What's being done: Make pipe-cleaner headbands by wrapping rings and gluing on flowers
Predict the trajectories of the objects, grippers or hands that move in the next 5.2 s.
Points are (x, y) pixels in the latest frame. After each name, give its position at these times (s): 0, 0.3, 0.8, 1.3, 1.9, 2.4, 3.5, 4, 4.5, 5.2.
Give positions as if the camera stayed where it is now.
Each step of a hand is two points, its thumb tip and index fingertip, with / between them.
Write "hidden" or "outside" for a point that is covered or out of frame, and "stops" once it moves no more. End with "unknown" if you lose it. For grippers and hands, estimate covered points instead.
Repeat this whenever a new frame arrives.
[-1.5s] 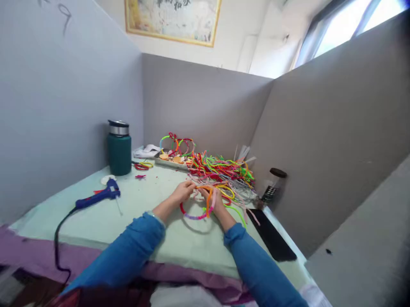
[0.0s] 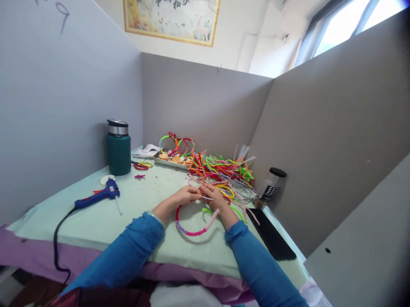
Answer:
headband wrapped in pink, purple and red: (186, 233) (188, 232) (190, 226) (192, 219) (192, 217) (190, 219) (189, 217) (189, 225) (189, 239) (194, 224)
orange pipe cleaner: (202, 189) (199, 190) (206, 185) (209, 186) (205, 187) (203, 186) (197, 179) (198, 181) (202, 185) (205, 186)
left hand: (204, 196)/(198, 199) (204, 197)/(200, 198) (202, 190)/(202, 188) (198, 182)/(196, 185) (199, 187)/(196, 190) (199, 191)/(201, 193) (199, 189)/(198, 195) (196, 191)/(194, 195) (202, 192)/(198, 201) (199, 186)/(194, 187)

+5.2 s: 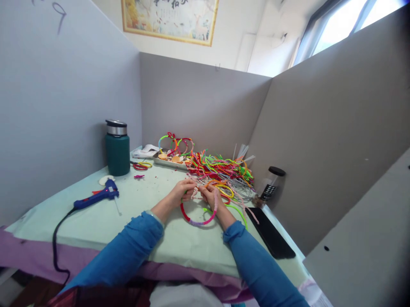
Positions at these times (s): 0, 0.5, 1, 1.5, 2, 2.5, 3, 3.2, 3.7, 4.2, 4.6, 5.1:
headband wrapped in pink, purple and red: (193, 223) (192, 216) (191, 218) (189, 223) (186, 217) (177, 227) (183, 219) (183, 214) (191, 208) (192, 210) (192, 209) (192, 213)
orange pipe cleaner: (204, 185) (206, 183) (200, 186) (196, 184) (192, 182) (200, 185) (197, 182) (196, 181) (197, 182) (195, 185) (192, 197) (191, 199)
left hand: (198, 186)/(193, 187) (196, 183)/(190, 189) (199, 189)/(194, 192) (198, 190)/(200, 195) (201, 185)/(199, 194) (203, 194)/(203, 204) (196, 182)/(195, 191) (194, 180)/(192, 187) (192, 178)/(190, 182) (193, 178)/(191, 181) (193, 181)/(188, 185) (196, 188)/(193, 191)
right hand: (199, 186)/(202, 193) (198, 188)/(200, 195) (199, 187)/(200, 193) (199, 188)/(197, 187) (202, 187)/(199, 184) (203, 186)/(201, 182) (207, 184)/(204, 184) (205, 185)/(201, 185) (202, 188)/(199, 189) (199, 188)/(196, 192) (200, 188)/(193, 192) (196, 192)/(192, 192)

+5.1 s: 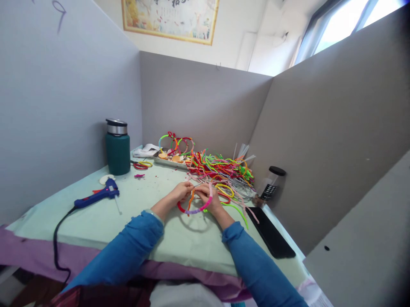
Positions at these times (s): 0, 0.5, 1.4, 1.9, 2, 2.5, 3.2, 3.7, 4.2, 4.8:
headband wrapped in pink, purple and red: (192, 212) (189, 213) (186, 229) (191, 222) (191, 222) (191, 222) (190, 217) (189, 216) (189, 215) (188, 222)
orange pipe cleaner: (191, 199) (197, 189) (201, 189) (210, 183) (211, 183) (206, 185) (206, 185) (205, 191) (205, 191) (198, 185)
left hand: (196, 188)/(193, 190) (201, 190)/(196, 194) (203, 193)/(198, 197) (200, 186)/(198, 184) (199, 184)/(198, 184) (198, 182)/(199, 185) (198, 187)/(193, 191) (198, 186)/(193, 190) (199, 188)/(194, 192) (200, 192)/(195, 194)
right hand: (196, 192)/(192, 191) (198, 187)/(198, 188) (201, 187)/(204, 186) (202, 189)/(205, 189) (201, 190)/(204, 189) (199, 191)/(201, 192) (198, 189)/(198, 190) (199, 190)/(199, 185) (197, 190)/(199, 184) (197, 191)/(200, 190)

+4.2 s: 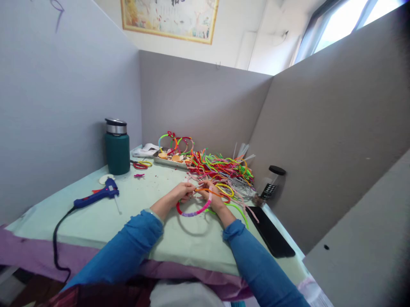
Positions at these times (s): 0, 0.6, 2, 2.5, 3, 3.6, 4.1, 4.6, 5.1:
headband wrapped in pink, purple and red: (188, 215) (188, 222) (189, 224) (191, 220) (190, 217) (187, 217) (186, 223) (183, 230) (188, 226)
orange pipe cleaner: (205, 190) (198, 184) (210, 181) (210, 181) (208, 181) (202, 184) (198, 185) (201, 188) (208, 186)
left hand: (198, 188)/(193, 191) (200, 192)/(194, 194) (201, 190)/(197, 192) (199, 185)/(199, 185) (198, 186)/(196, 188) (200, 190)/(196, 193) (200, 195)/(200, 196) (203, 194)/(200, 200) (202, 188)/(199, 192)
right hand: (197, 189)/(199, 183) (197, 190)/(200, 189) (201, 185)/(206, 192) (201, 186)/(205, 193) (201, 186)/(204, 192) (199, 187)/(202, 191) (196, 189)/(198, 191) (203, 183)/(204, 189) (202, 184)/(205, 189)

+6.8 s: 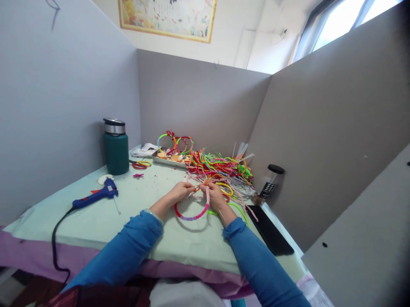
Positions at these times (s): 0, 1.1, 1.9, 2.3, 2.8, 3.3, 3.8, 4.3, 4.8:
headband wrapped in pink, purple and red: (187, 218) (185, 229) (191, 220) (189, 219) (186, 222) (184, 232) (183, 233) (189, 226) (190, 220)
orange pipe cleaner: (204, 183) (204, 185) (200, 183) (201, 185) (203, 184) (202, 192) (201, 191) (205, 184) (199, 185)
left hand: (200, 189)/(196, 193) (203, 195)/(199, 197) (198, 183)/(197, 182) (197, 185)/(194, 189) (201, 191)/(197, 195) (203, 197)/(197, 201) (202, 196)/(199, 200) (201, 187)/(198, 188) (197, 183)/(195, 187)

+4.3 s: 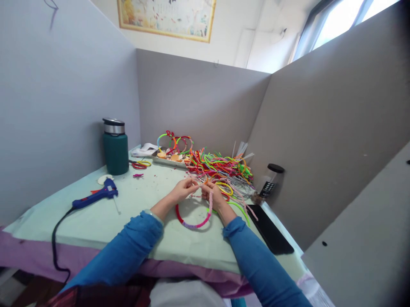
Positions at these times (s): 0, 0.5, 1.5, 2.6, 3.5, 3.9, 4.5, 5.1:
headband wrapped in pink, purple and red: (189, 226) (190, 220) (182, 233) (190, 223) (186, 221) (182, 231) (189, 225) (189, 222)
orange pipe cleaner: (205, 183) (199, 184) (199, 193) (199, 184) (198, 187) (199, 191) (198, 184) (196, 185)
left hand: (201, 187)/(198, 187) (197, 182)/(195, 186) (202, 196)/(196, 200) (198, 185)/(198, 187) (200, 188)/(196, 193) (202, 194)/(198, 197) (200, 186)/(197, 188) (198, 185)/(194, 188)

